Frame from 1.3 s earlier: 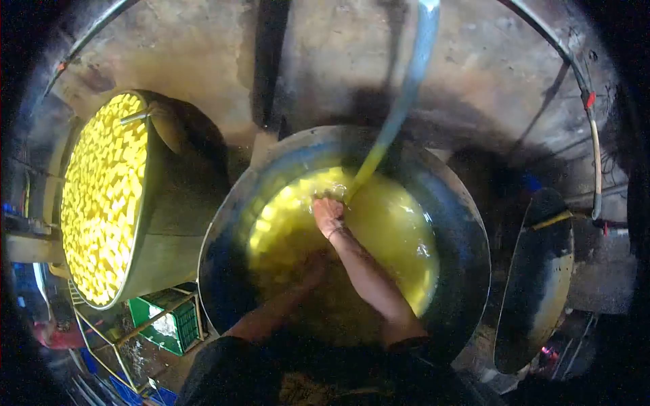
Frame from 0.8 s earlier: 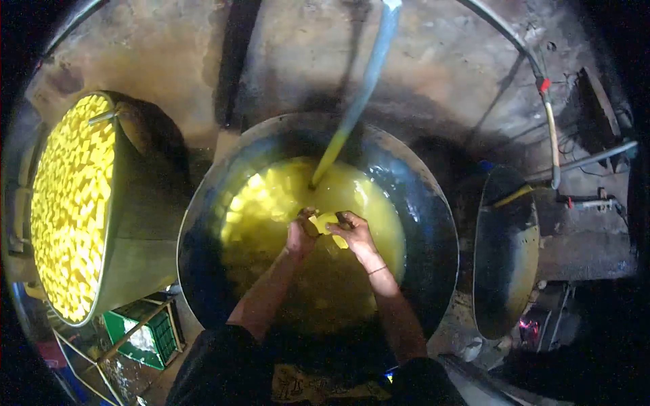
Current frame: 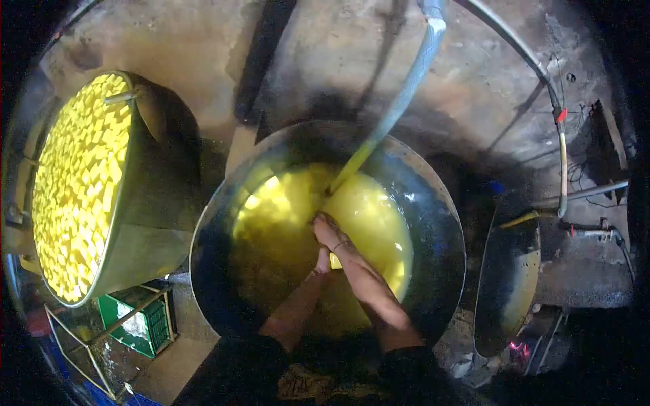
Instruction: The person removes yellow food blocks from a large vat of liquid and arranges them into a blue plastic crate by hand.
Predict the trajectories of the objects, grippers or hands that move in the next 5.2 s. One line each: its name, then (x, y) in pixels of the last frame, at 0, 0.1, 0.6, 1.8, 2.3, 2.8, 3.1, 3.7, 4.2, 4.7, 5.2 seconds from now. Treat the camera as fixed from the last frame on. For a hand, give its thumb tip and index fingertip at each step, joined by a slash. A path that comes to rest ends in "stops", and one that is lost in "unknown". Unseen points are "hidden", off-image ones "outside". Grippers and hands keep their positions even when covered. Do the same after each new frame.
handful of yellow food blocks: (335, 261) (336, 259) (382, 265) (358, 376) hidden hidden hidden hidden hidden hidden hidden
handful of yellow food blocks: hidden hidden hidden hidden hidden hidden hidden (351, 245) (348, 244) (324, 236) (349, 231)
left hand: (326, 235)/(344, 234) (325, 235)/(343, 236) (381, 242)/(390, 244) (456, 339)/(451, 320) (316, 313)/(325, 301) (329, 295)/(332, 289) (357, 272)/(364, 266) (361, 251)/(363, 242) (339, 229)/(346, 230) (316, 223)/(332, 221) (332, 215)/(347, 213)
right hand: (319, 224)/(321, 217) (319, 222)/(320, 216) (377, 283)/(397, 264) (354, 366)/(359, 365) (417, 349)/(425, 342) (370, 288)/(372, 287) (390, 252)/(392, 249) (369, 222)/(365, 214) (347, 248)/(352, 242) (350, 210)/(356, 201) (364, 244)/(366, 228)

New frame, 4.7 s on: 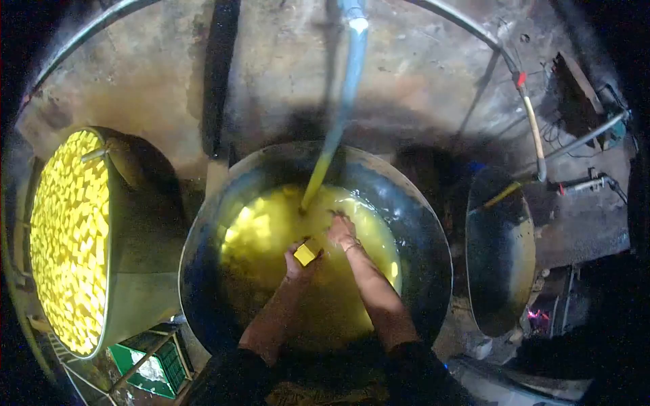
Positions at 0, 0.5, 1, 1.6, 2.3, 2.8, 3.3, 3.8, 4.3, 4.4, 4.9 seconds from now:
handful of yellow food blocks: (305, 254) (325, 245) (440, 336) (394, 402) hidden hidden hidden hidden hidden hidden hidden
handful of yellow food blocks: hidden hidden hidden hidden hidden hidden hidden (307, 257) (320, 247) (321, 248) (323, 275)
left hand: (294, 242)/(309, 238) (307, 232)/(321, 228) (440, 303)/(448, 309) (428, 368)/(442, 346) (332, 316)/(330, 297) (272, 308)/(273, 296) (314, 286)/(309, 278) (308, 251)/(310, 252) (306, 234)/(317, 234) (309, 235)/(321, 233) (320, 257)/(334, 258)
right hand: (326, 223)/(331, 213) (339, 255)/(339, 239) (428, 357)/(443, 327) (392, 396)/(396, 402) (431, 376)/(439, 373) (313, 288)/(318, 278) (333, 254)/(332, 243) (328, 233)/(326, 230) (324, 246)/(326, 238) (324, 242)/(326, 234) (285, 240)/(282, 229)

